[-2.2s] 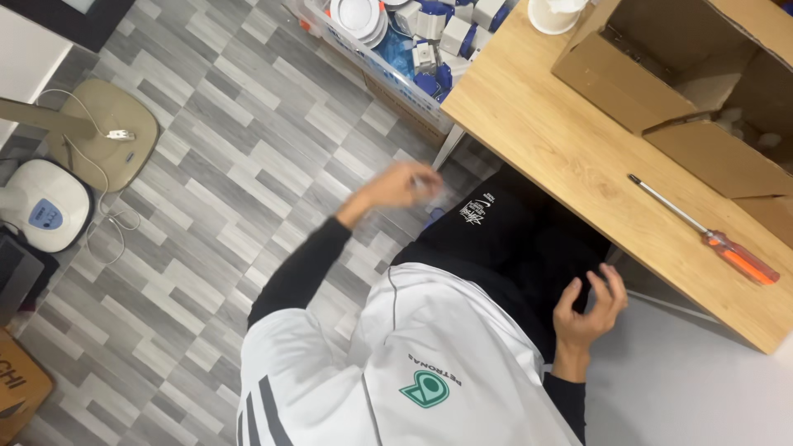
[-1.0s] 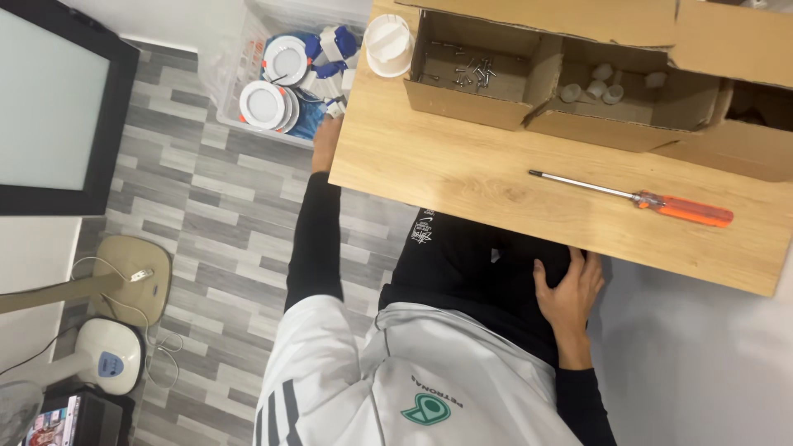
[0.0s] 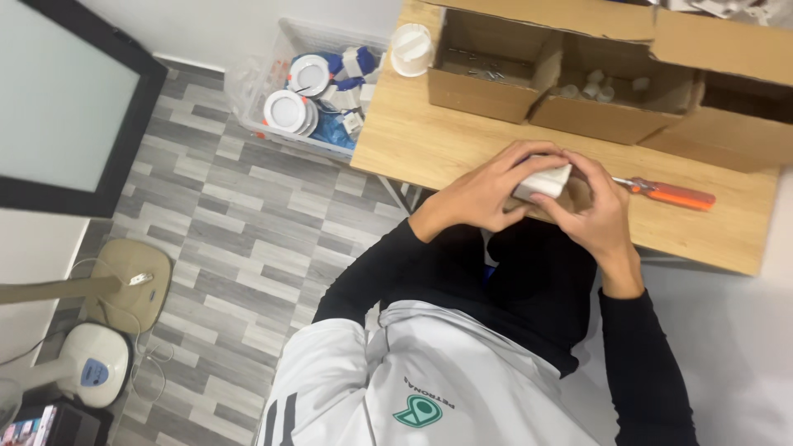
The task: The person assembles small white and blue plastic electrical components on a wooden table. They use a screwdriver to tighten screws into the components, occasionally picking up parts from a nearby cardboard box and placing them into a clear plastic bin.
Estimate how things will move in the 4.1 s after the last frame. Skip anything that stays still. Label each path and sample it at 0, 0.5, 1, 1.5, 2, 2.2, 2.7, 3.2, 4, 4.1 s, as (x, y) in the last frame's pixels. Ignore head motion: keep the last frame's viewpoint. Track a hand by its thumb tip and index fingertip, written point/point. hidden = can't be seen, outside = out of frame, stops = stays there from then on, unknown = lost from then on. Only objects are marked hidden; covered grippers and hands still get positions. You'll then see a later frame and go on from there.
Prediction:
white and blue plastic component: (543, 181) (545, 181) (548, 177) (548, 173) (551, 175) (553, 179) (552, 182) (544, 171) (556, 163) (568, 159)
small white plastic cap: hidden (557, 174) (556, 174) (558, 174) hidden hidden hidden (581, 97) (609, 40) (609, 40)
left hand: (533, 209)/(563, 163) (561, 182)/(574, 167) (564, 185)/(580, 159) (574, 190)/(558, 168) (578, 175)/(583, 160) (595, 197)/(581, 167) (571, 176)/(573, 174) (600, 107)/(580, 94) (590, 149)/(585, 140) (583, 168)/(582, 169)
right hand: (535, 194)/(565, 152) (536, 194)/(567, 163) (543, 185)/(566, 161) (546, 185)/(564, 161) (539, 190)/(569, 163) (535, 195)/(563, 169) (536, 189)/(568, 162) (533, 195)/(567, 158) (541, 200)/(575, 154) (581, 194)/(611, 159)

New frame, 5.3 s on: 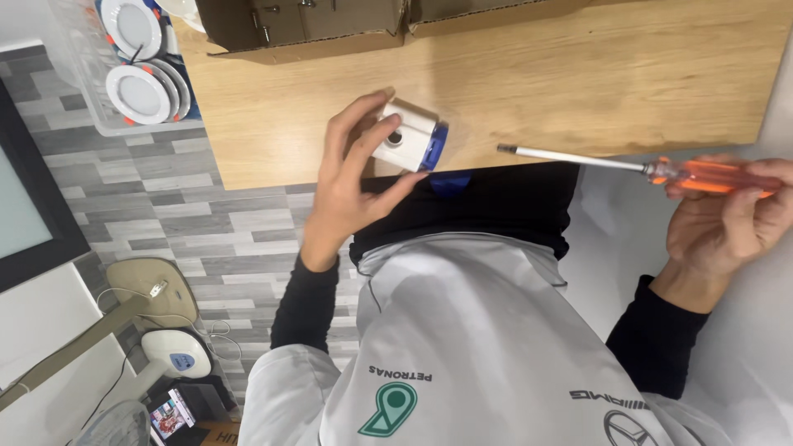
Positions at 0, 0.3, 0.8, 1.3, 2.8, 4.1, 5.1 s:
white and blue plastic component: (410, 136) (446, 139) (449, 141) stops
orange-handled screwdriver: (647, 168) (621, 170) (618, 168) (620, 168) (606, 179) (609, 181) (616, 176)
left hand: (425, 169)/(399, 120) (470, 164)/(446, 124) (470, 160)/(447, 124) (470, 159)/(447, 125) (478, 163)/(455, 122) stops
right hand: (755, 182)/(751, 172) (726, 182)/(727, 172) (722, 170)/(721, 165) (726, 173)/(721, 165) (684, 160)/(667, 159) (688, 163)/(663, 172) (660, 198)/(690, 185)

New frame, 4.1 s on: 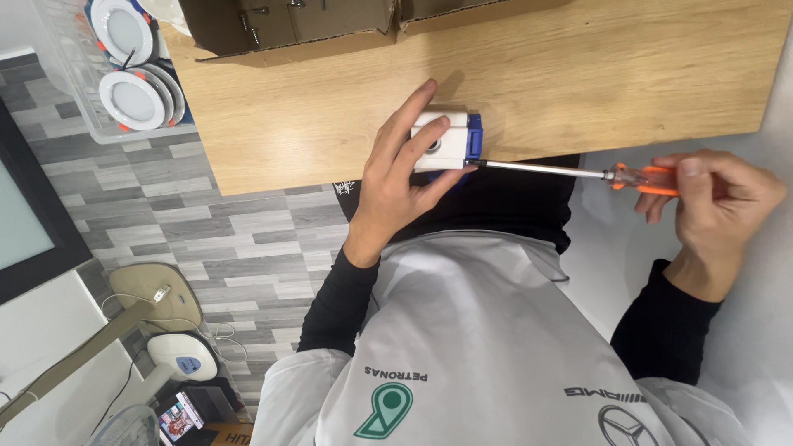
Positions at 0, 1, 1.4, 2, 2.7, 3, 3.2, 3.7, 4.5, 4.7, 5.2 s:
orange-handled screwdriver: (607, 175) (614, 169) (613, 171) (609, 174) (616, 177) (614, 174) (611, 180) (631, 182) (653, 173) (668, 165) (660, 150)
left hand: (474, 161)/(446, 122) (474, 159)/(445, 121) (474, 159)/(444, 121) (473, 158)/(446, 120) (472, 159)/(445, 121) (473, 159)/(446, 121) (473, 159)/(445, 121) (487, 184)/(466, 149) outside (413, 99)/(393, 65) (492, 182)/(450, 114)
right hand: (686, 154)/(661, 164) (659, 190)/(689, 176) (676, 176)/(676, 161) (667, 172)/(671, 159) (675, 191)/(691, 177) (656, 200)/(689, 165) (663, 186)/(665, 170) (670, 204)/(699, 204) (691, 202)/(721, 205) (706, 205)/(739, 197) (757, 163)/(758, 155)

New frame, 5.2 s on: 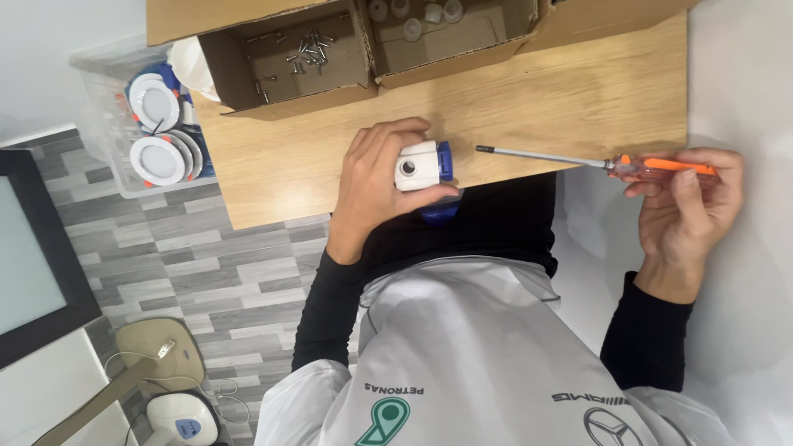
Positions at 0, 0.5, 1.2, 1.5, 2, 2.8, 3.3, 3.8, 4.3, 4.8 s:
white and blue plastic component: (424, 165) (421, 147) stops
orange-handled screwdriver: (606, 164) (584, 170) (566, 163) (558, 172) stops
left hand: (462, 194)/(422, 141) (444, 165)/(421, 154) (451, 166)/(440, 136) stops
right hand: (682, 166)/(684, 160) (657, 175)/(664, 165) (636, 161)/(638, 153) (618, 156)/(603, 188) (598, 190)/(613, 181) (609, 192)/(613, 156) (599, 183)/(616, 172) (608, 168)/(610, 162) (614, 161)/(605, 160) (614, 158)/(599, 164)

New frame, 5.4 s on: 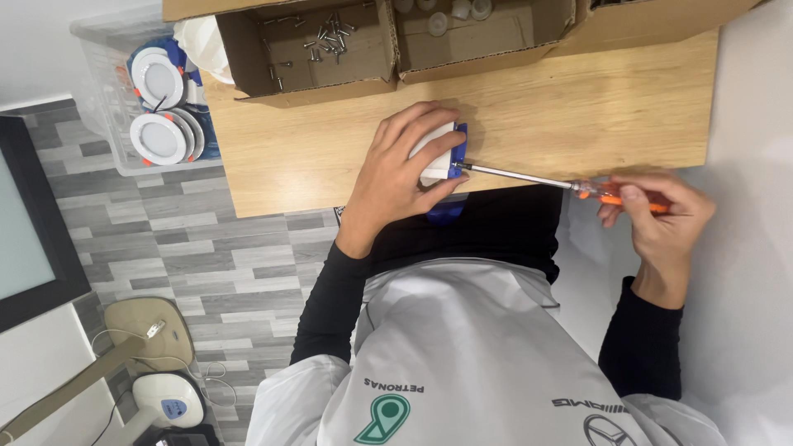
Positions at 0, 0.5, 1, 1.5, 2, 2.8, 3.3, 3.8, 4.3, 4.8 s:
orange-handled screwdriver: (574, 186) (574, 184) (576, 181) (587, 180) (609, 173) (605, 167) (601, 167) (592, 166) (588, 169) (586, 174)
left hand: (469, 171)/(461, 138) (455, 165)/(459, 138) (453, 162)/(459, 140) (460, 159)/(458, 142) (404, 101)/(387, 94) (485, 165)/(462, 119) (482, 164)/(458, 148) (482, 164)/(469, 144) stops
right hand: (623, 183)/(616, 180) (631, 173)/(617, 179) (630, 172)/(617, 173) (623, 200)/(637, 194) (649, 199)/(662, 189) (688, 171)/(693, 166) (684, 172)/(689, 167) (676, 166)/(672, 162) (637, 187)/(652, 179) (638, 177)/(637, 172)

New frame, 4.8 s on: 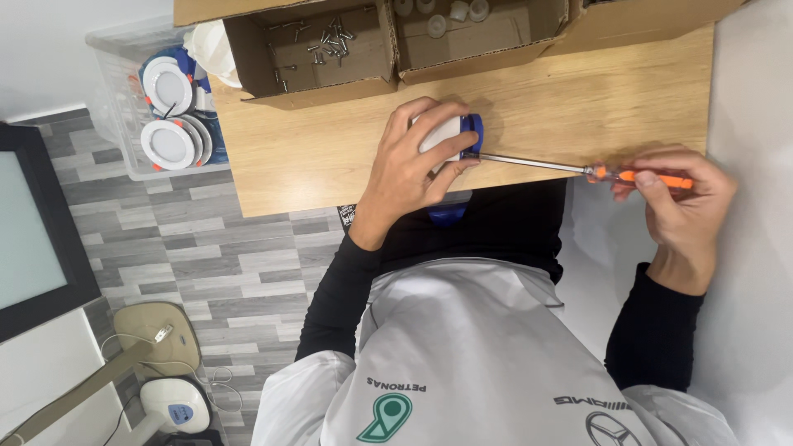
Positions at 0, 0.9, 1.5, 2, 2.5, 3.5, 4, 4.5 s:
orange-handled screwdriver: (586, 170) (589, 166) (590, 163) (592, 158) (591, 151) (592, 152) (591, 152) (591, 160)
left hand: (477, 155)/(472, 139) (482, 153)/(477, 137) (485, 156)/(480, 139) (486, 162)/(480, 142) (463, 164)/(475, 151) (461, 162)/(475, 151) (464, 162)/(475, 150) (464, 156)/(473, 144)
right hand: (638, 172)/(636, 166) (627, 186)/(653, 159) (632, 179)/(648, 144) (626, 176)/(654, 148) (630, 159)/(656, 144) (637, 158)/(660, 145) (637, 161)/(657, 147) (640, 167)/(657, 154)

